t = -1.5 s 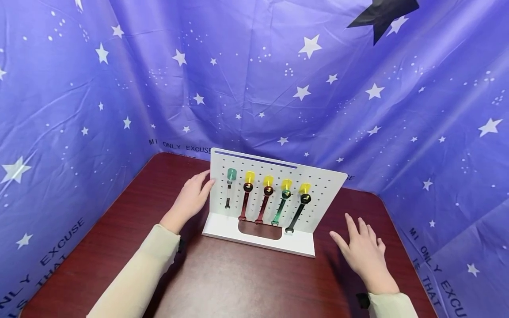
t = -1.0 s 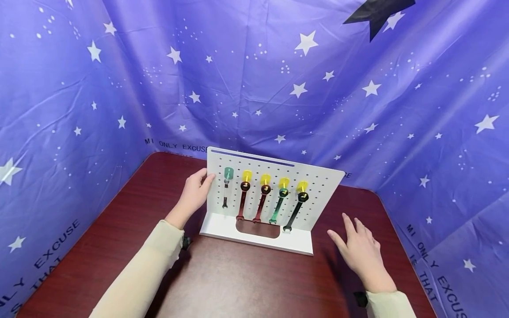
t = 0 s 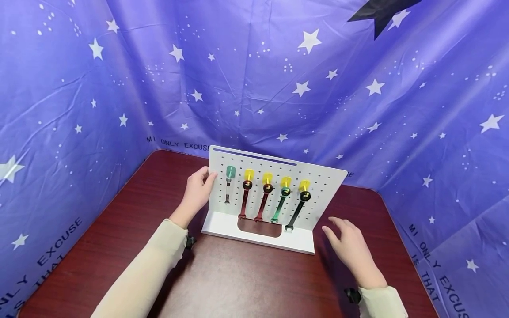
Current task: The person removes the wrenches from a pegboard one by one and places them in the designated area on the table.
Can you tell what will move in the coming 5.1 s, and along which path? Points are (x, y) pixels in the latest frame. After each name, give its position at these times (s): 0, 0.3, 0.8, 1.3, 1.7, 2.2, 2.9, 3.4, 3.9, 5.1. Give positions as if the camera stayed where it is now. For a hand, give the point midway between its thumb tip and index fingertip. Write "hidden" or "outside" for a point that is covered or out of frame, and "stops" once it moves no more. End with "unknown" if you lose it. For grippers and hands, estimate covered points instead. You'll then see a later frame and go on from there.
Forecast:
black combination wrench: (297, 211) (297, 211) (297, 211) (297, 211) (298, 212) (299, 217) (300, 222) (300, 224) stops
right hand: (331, 224) (324, 223) (312, 216) (304, 211) (303, 213) (304, 215) (304, 217) stops

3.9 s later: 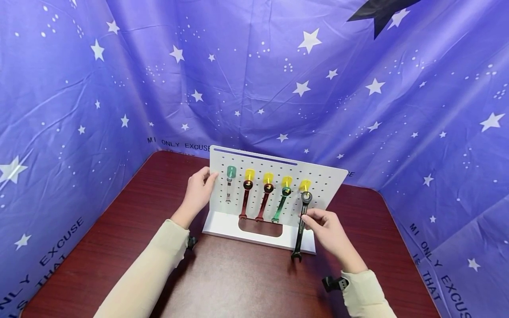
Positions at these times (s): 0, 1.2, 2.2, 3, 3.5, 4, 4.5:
black combination wrench: (301, 226) (302, 227) (303, 226) (308, 229) (312, 233) (316, 238) (322, 243)
right hand: (306, 219) (306, 218) (307, 217) (312, 221) (317, 225) (321, 230) (326, 233)

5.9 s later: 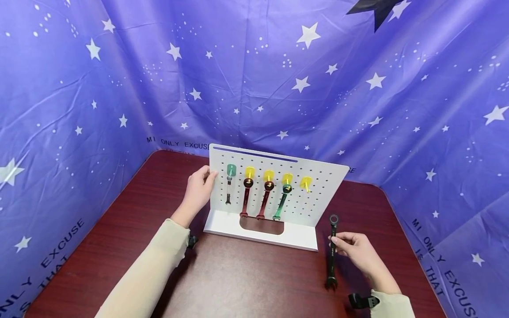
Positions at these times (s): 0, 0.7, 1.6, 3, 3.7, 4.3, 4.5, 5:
black combination wrench: (332, 252) (334, 256) (333, 260) (332, 266) stops
right hand: (336, 240) (336, 245) (335, 250) (335, 257) (336, 258) (337, 257) (339, 251) (337, 239)

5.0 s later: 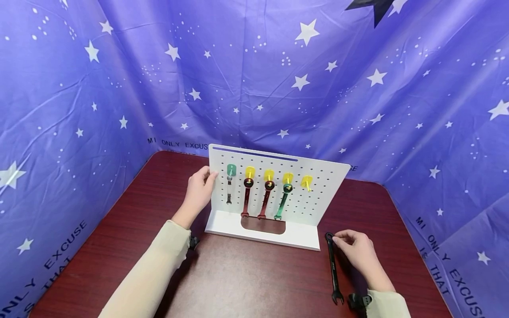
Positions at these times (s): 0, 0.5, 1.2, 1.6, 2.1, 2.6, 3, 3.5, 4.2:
right hand: (339, 238) (337, 234) (328, 230) (321, 227) (317, 224) (307, 220) (299, 215) (297, 211) (292, 206)

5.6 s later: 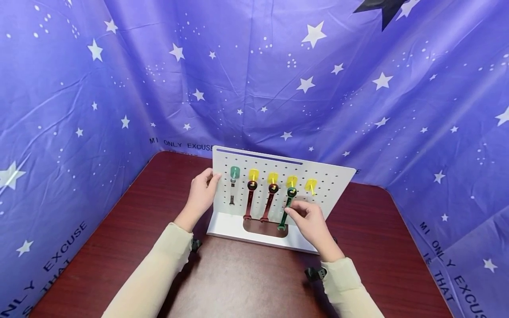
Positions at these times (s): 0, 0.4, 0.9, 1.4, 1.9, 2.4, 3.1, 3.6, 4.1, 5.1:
green combination wrench: (287, 209) (288, 213) (288, 217) (288, 220) (288, 221) (288, 221) (288, 221) (291, 221) (294, 222) (302, 231)
right hand: (290, 211) (290, 213) (292, 216) (291, 218) (291, 219) (291, 220) (292, 218) (294, 218) (298, 220) (305, 230)

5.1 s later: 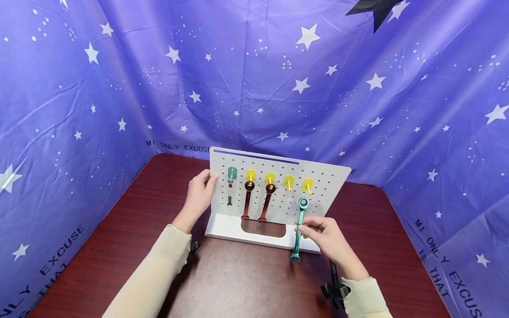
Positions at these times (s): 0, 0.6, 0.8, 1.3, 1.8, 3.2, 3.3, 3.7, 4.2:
green combination wrench: (299, 231) (308, 238) (311, 239) (321, 243) (328, 248) (343, 265) (344, 266) (346, 268) (346, 270)
right hand: (303, 229) (311, 235) (314, 236) (323, 240) (331, 242) (346, 260) (346, 261) (349, 264) (349, 265)

